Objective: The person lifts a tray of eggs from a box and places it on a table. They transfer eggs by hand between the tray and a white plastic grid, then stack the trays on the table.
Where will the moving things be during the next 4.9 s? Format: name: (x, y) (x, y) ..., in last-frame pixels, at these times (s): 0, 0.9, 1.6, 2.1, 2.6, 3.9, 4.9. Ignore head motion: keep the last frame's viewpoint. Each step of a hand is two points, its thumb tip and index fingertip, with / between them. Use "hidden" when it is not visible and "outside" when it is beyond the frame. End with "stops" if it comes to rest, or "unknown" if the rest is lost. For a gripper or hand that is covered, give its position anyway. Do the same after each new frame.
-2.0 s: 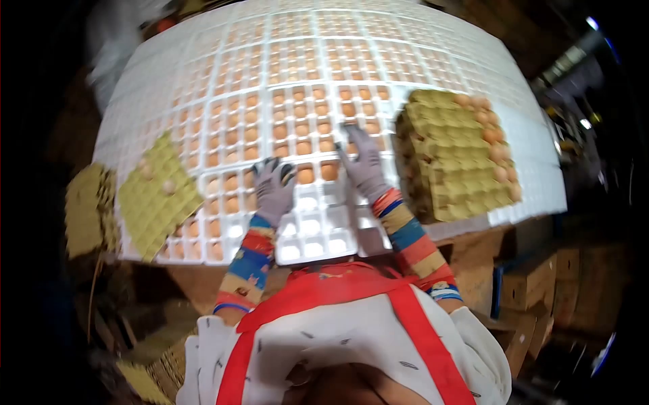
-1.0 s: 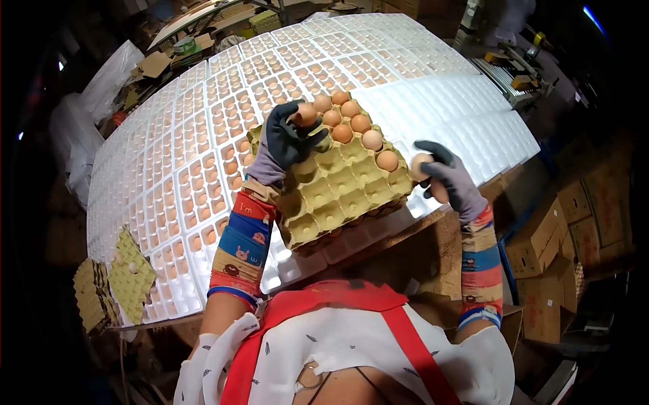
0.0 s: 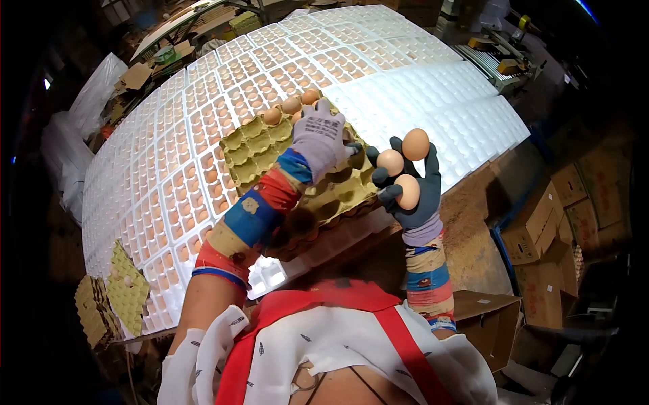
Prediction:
handful of brown eggs: (405, 166) (202, 282) (184, 276) hidden hidden hidden hidden
handful of brown eggs: (327, 132) (173, 272) (182, 275) hidden hidden hidden hidden
handful of brown eggs: hidden (243, 144) (243, 144) (311, 114) (306, 109) (337, 115) (180, 308)
handful of brown eggs: (288, 107) (288, 107) (288, 107) (288, 107) (273, 107) (248, 91) (164, 304)
left hand: (347, 142)/(333, 124) (176, 275)/(173, 270) (179, 275)/(177, 268) (190, 217)/(181, 199) (267, 114)/(262, 101) (244, 86)/(258, 78) (166, 299)/(161, 293)
right hand: (432, 150)/(394, 138) (209, 288)/(212, 272) (199, 274)/(188, 263) (314, 124)/(336, 106) (322, 119)/(314, 109) (357, 91)/(315, 98) (182, 313)/(174, 300)

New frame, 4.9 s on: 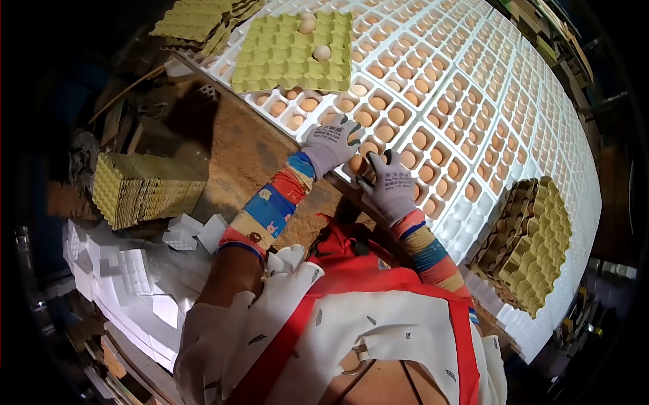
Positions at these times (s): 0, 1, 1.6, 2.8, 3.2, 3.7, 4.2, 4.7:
yellow-green pulp egg tray: (537, 243) (537, 243) (550, 191) (413, 66) stops
handful of brown eggs: hidden hidden hidden (535, 291) (536, 260) (521, 301) (476, 238) (498, 194)
handful of brown eggs: hidden hidden hidden (526, 217) (534, 204) (506, 196) (454, 200) (427, 216)
left hand: (358, 136)/(353, 120) (415, 186)/(424, 168) (517, 193)/(516, 169) (535, 218)/(537, 212) (541, 215)/(548, 198) (517, 199)/(511, 188) (457, 213)/(467, 195) (431, 221)/(438, 212)
right hand: (368, 179)/(377, 159) (476, 235)/(492, 221) (561, 273)/(561, 262) (531, 291)/(543, 273) (531, 266)/(541, 256) (526, 301)/(521, 277) (460, 241)/(474, 225) (480, 201)/(491, 188)

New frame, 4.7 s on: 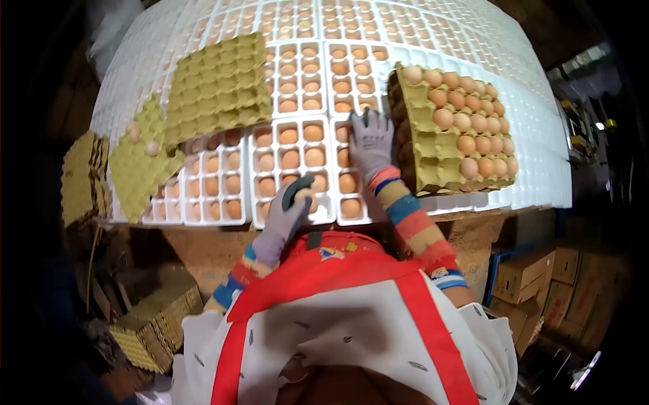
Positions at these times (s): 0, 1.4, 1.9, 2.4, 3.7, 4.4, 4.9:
open cardboard box: hidden hidden hidden (515, 302) (515, 302) (448, 322) (449, 329)
handful of brown eggs: hidden (503, 130) (549, 157) (460, 227) (465, 213) (496, 224) (514, 231)
handful of brown eggs: hidden (443, 98) (414, 67) (369, 124) (394, 201) (402, 204) (466, 192)
left hand: (312, 202)/(315, 187) (454, 105)/(448, 92) (426, 78)/(419, 63) (381, 133)/(368, 112) (400, 220)/(407, 206) (393, 218)/(387, 202) (397, 217)/(386, 206)
right hand: (355, 136)/(354, 116) (476, 133)/(477, 118) (547, 151)/(528, 136) (436, 242)/(446, 222) (447, 206)/(452, 203) (404, 316)/(409, 321) (502, 230)/(506, 222)

